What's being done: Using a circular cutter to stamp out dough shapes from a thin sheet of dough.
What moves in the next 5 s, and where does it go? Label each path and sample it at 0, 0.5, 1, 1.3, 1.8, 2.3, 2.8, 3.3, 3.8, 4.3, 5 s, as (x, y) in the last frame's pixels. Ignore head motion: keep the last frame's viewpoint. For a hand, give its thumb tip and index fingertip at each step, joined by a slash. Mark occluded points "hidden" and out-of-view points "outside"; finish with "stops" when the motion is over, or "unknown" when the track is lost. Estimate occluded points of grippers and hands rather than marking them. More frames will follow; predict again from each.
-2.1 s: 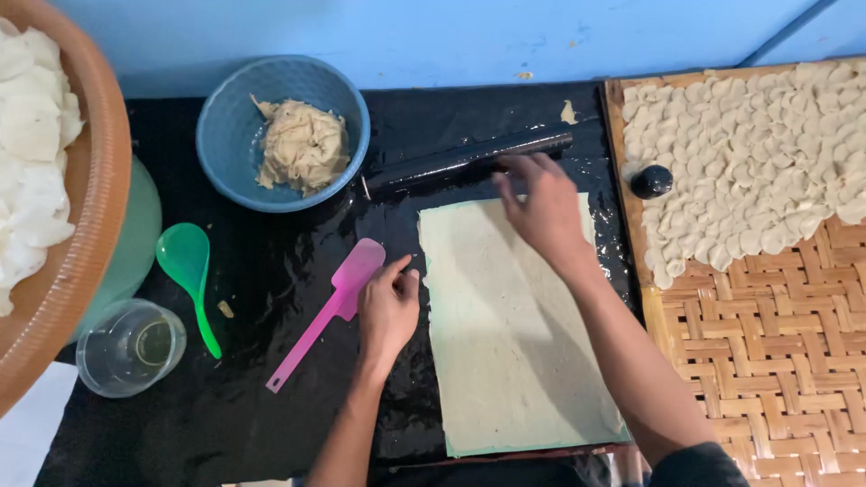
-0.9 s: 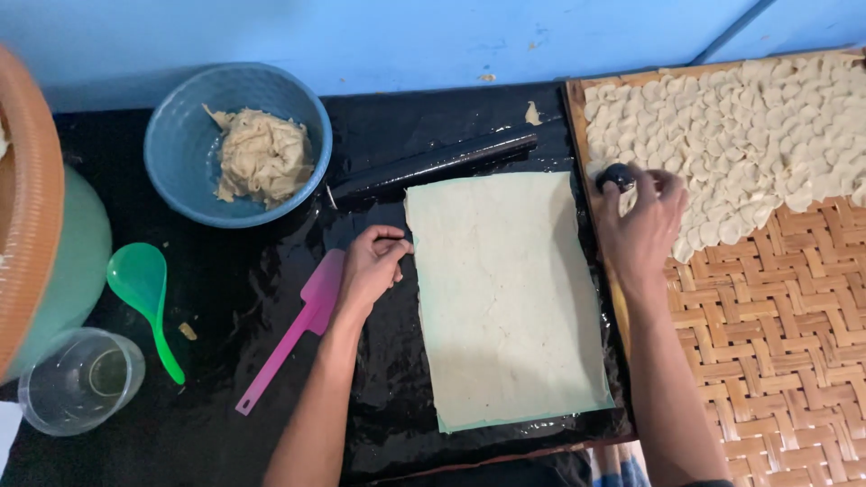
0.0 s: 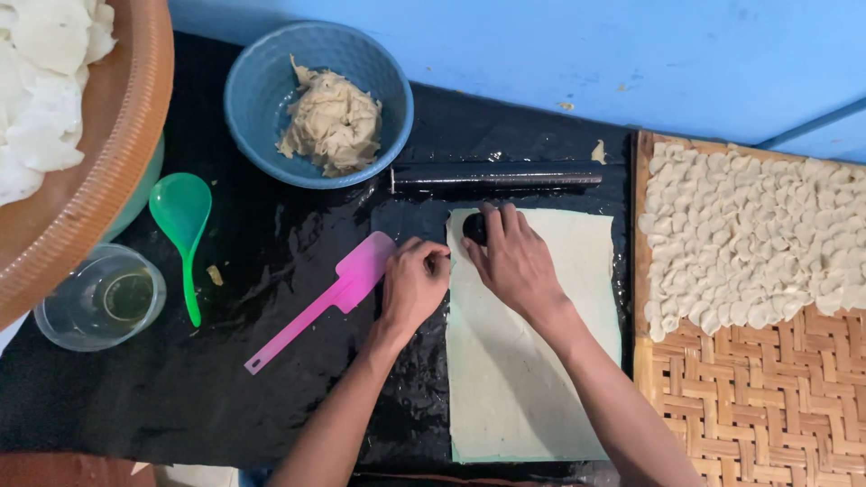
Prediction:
small black round cutter: (476, 227) (459, 226) (471, 219) (505, 229) (491, 222) (489, 224) (528, 228) (514, 230) (563, 219) (551, 225) (593, 237)
left hand: (441, 255)/(444, 251) (434, 242)/(434, 234) (437, 219)/(453, 208) stops
right hand: (468, 241)/(489, 203) (446, 233)/(474, 215) (462, 230)/(486, 214) (494, 238)/(522, 213) (474, 229)/(504, 224) (473, 231)/(503, 220) (517, 237)/(543, 214) (501, 232)/(529, 229) (548, 225)/(578, 209) (532, 224)/(564, 227) (579, 240)/(611, 226)

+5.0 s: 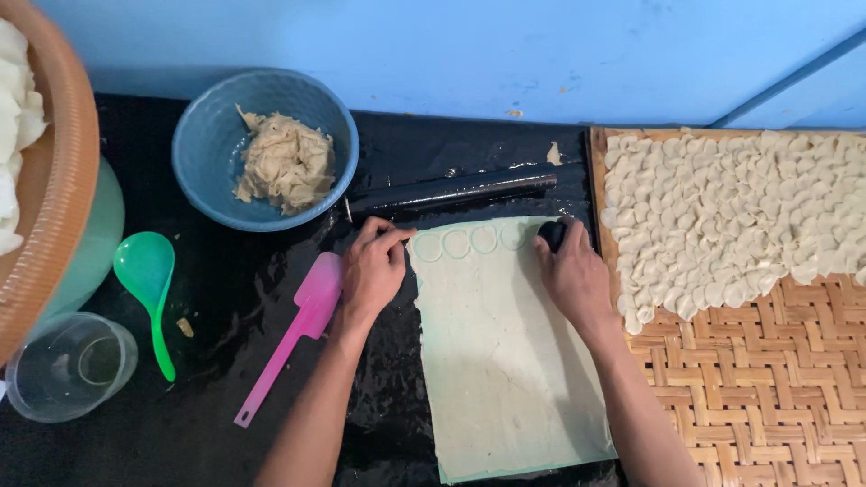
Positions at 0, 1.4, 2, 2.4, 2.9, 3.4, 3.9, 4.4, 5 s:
small black round cutter: (551, 235) (563, 232) (559, 228) (460, 270) (423, 266) (425, 267) (459, 267) (454, 266) (466, 265)
right hand: (537, 239)/(566, 222) (547, 234)/(577, 227) (543, 231)/(573, 224) (453, 276)/(475, 247) (412, 272)/(441, 263) (412, 276)/(440, 260) (446, 272)/(472, 251) (443, 269)/(472, 257) (451, 274)/(476, 259)

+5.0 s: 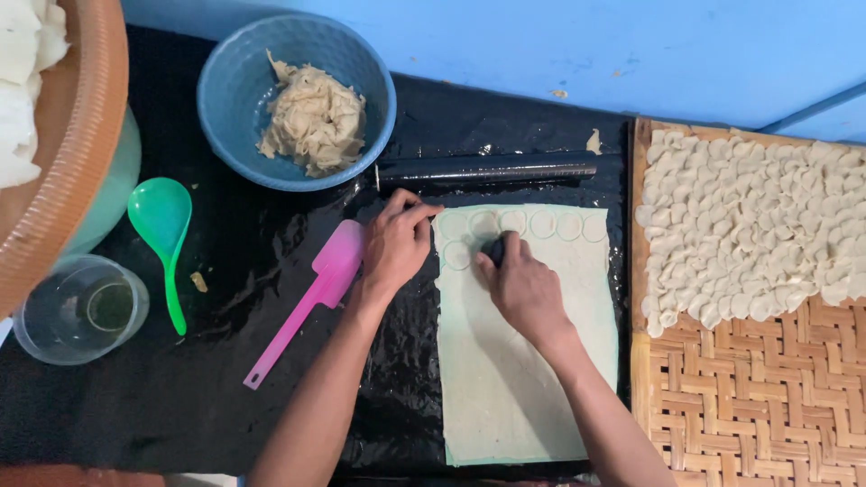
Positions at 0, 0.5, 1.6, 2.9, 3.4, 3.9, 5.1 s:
small black round cutter: (494, 252) (514, 252) (552, 259) (580, 264) (568, 262) (582, 261) (601, 259)
right hand: (477, 260)/(504, 247) (496, 258)/(524, 243) (536, 267)/(567, 247) (567, 269)/(598, 250) (553, 266)/(581, 258) (566, 267)/(590, 257) (581, 255)/(614, 253)

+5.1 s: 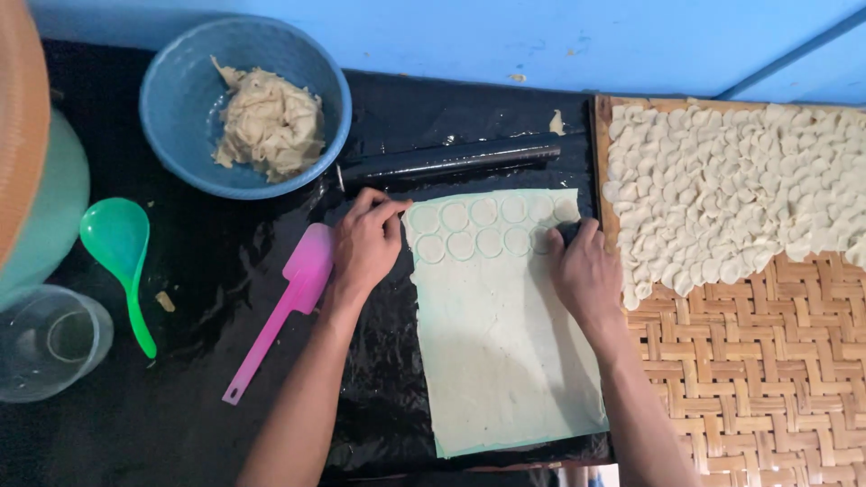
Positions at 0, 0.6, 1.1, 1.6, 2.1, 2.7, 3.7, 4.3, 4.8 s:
small black round cutter: (567, 235) (424, 274) (421, 277) (433, 306) (425, 308) (462, 279) (452, 275) (483, 269) (478, 272)
right hand: (548, 233)/(579, 228) (406, 287)/(433, 265) (410, 288)/(438, 268) (421, 320)/(445, 292) (410, 325)/(435, 301) (452, 290)/(474, 262) (441, 284)/(468, 266) (466, 277)/(493, 259) (467, 278)/(494, 260)

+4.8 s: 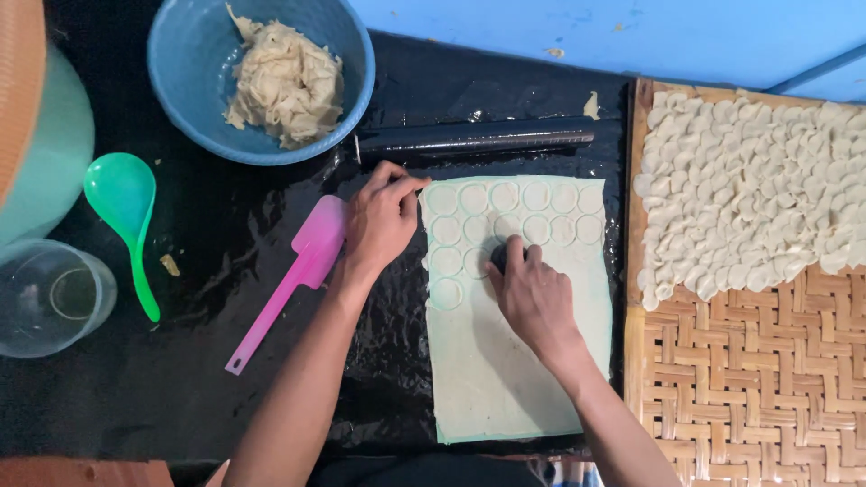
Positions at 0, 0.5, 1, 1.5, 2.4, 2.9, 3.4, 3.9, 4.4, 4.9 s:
small black round cutter: (501, 257) (541, 260) (531, 258) (539, 259) (554, 274) stops
small dough scrap: hidden hidden hidden hidden hidden (430, 229) (427, 205) hidden hidden hidden
left hand: (411, 191)/(426, 181) (413, 191)/(428, 180) (410, 190)/(427, 181) (406, 188)/(420, 160) (419, 201)/(415, 198) (424, 225)/(420, 224) (422, 197)/(422, 196) (260, 99)/(275, 84) (311, 160)/(311, 155) (428, 214)/(429, 202)
right hand: (489, 263)/(519, 246) (526, 266)/(554, 247) (520, 263)/(550, 252) (525, 263)/(552, 252) (541, 274)/(568, 263) stops

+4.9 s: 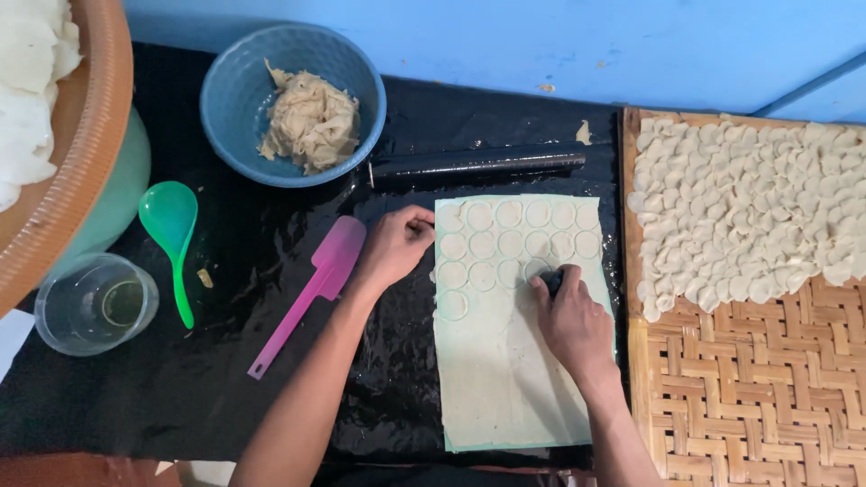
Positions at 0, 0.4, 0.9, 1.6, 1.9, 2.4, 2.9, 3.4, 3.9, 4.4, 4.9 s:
small black round cutter: (551, 281) (570, 277) (557, 265) (549, 265) (593, 264) (578, 270) (611, 255) (612, 222) (547, 236) (474, 247) (472, 248)
thin dough sheet on green plastic: (522, 321) (508, 306) (505, 302) (503, 303) (503, 303) (503, 303) (503, 303) (511, 294) (518, 270) (514, 265) (512, 264)
left hand: (432, 232)/(433, 222) (446, 210)/(442, 189) (438, 202)/(441, 185) (439, 204)/(441, 187) (439, 203)/(440, 187) (440, 203)/(442, 186) (439, 202)/(440, 185) (444, 192)/(445, 184) (442, 180)/(441, 175) stops
right hand: (535, 281)/(564, 276) (554, 278)/(586, 265) (543, 273)/(571, 253) (535, 268)/(564, 260) (574, 265)/(600, 253) (562, 272)/(593, 273) (594, 253)/(622, 243) (619, 202)/(605, 229) (535, 233)/(570, 205) (456, 259)/(483, 241) (463, 259)/(489, 241)

